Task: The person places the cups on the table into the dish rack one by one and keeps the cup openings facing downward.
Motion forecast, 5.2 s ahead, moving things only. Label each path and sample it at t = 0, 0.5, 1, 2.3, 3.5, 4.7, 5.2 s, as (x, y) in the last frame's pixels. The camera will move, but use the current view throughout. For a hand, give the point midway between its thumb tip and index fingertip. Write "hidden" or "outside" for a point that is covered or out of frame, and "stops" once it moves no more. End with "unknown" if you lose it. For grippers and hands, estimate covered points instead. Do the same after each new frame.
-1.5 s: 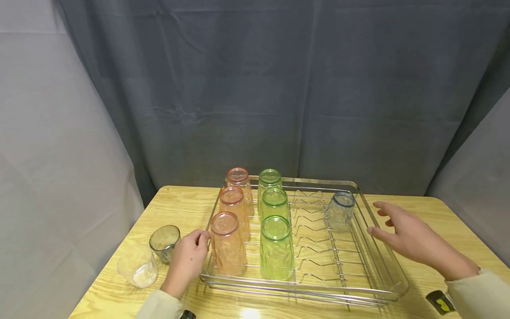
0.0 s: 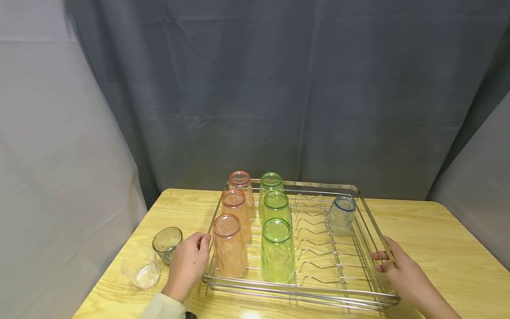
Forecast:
small clear glass: (141, 269) (141, 269) (141, 269) (147, 271) (207, 263) (269, 258) (282, 262)
left hand: (219, 234) (213, 233) (167, 237) (159, 256) (209, 251) (270, 254) (280, 257)
right hand: (389, 244) (388, 243) (389, 243) (387, 244) (388, 243) (387, 228) (319, 251)

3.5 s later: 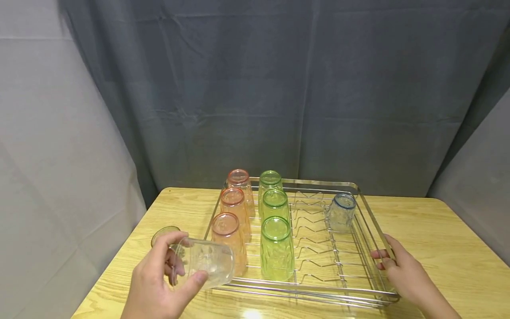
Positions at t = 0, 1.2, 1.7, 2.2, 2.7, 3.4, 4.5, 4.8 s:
small clear glass: (204, 263) (267, 258) (279, 262) (280, 266) (280, 266) (319, 246) (358, 219) (352, 215)
left hand: (207, 250) (270, 253) (279, 256) (281, 260) (275, 257) (207, 229) (217, 230) (217, 230)
right hand: (388, 240) (387, 226) (319, 249) (297, 261) (296, 261) (332, 243) (369, 209) (365, 207)

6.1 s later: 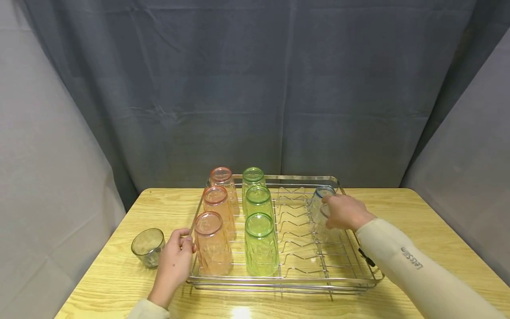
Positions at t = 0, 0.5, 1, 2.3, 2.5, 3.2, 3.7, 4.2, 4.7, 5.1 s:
left hand: (201, 230) (201, 230) (201, 230) (200, 231) (200, 230) (201, 230) (197, 232) (168, 221) (172, 225) (174, 228)
right hand: (331, 212) (330, 213) (341, 203) (360, 227) (363, 226) stops

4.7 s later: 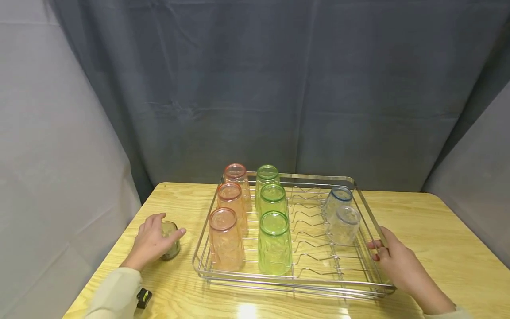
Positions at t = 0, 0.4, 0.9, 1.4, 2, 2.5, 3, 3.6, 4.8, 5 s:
small smoky gray glass: (169, 242) (170, 240) (168, 240) (167, 241) (162, 228) (196, 240) (223, 256) (232, 257) (252, 257) (255, 258)
left hand: (186, 220) (187, 223) (187, 225) (182, 224) (174, 210) (204, 222) (235, 238) (242, 240) (257, 242) (260, 244)
right hand: (383, 233) (382, 233) (383, 233) (383, 233) (383, 233) (383, 232) (383, 232) (383, 233) (371, 219) (348, 225)

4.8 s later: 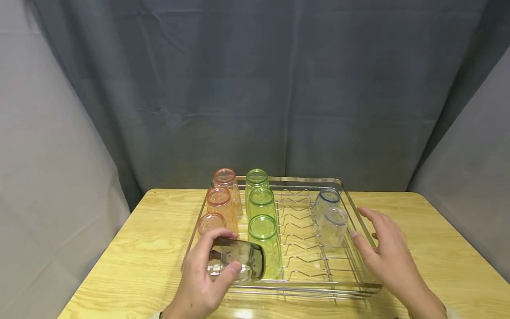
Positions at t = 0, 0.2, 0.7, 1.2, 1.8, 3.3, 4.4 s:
small smoky gray glass: (237, 261) (240, 262) (261, 270) (267, 276) (304, 256) (351, 235) (342, 251)
left hand: (245, 246) (248, 248) (265, 253) (268, 257) (212, 229) (206, 233) (204, 233)
right hand: (356, 219) (334, 226) (281, 267) (275, 272) (315, 256) (360, 234) (346, 247)

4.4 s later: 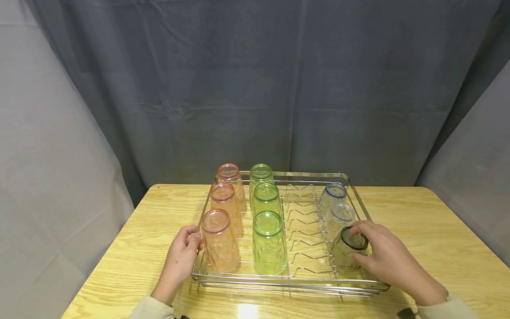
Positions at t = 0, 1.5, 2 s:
left hand: (208, 229) (201, 215) unknown
right hand: (352, 244) (354, 225) unknown

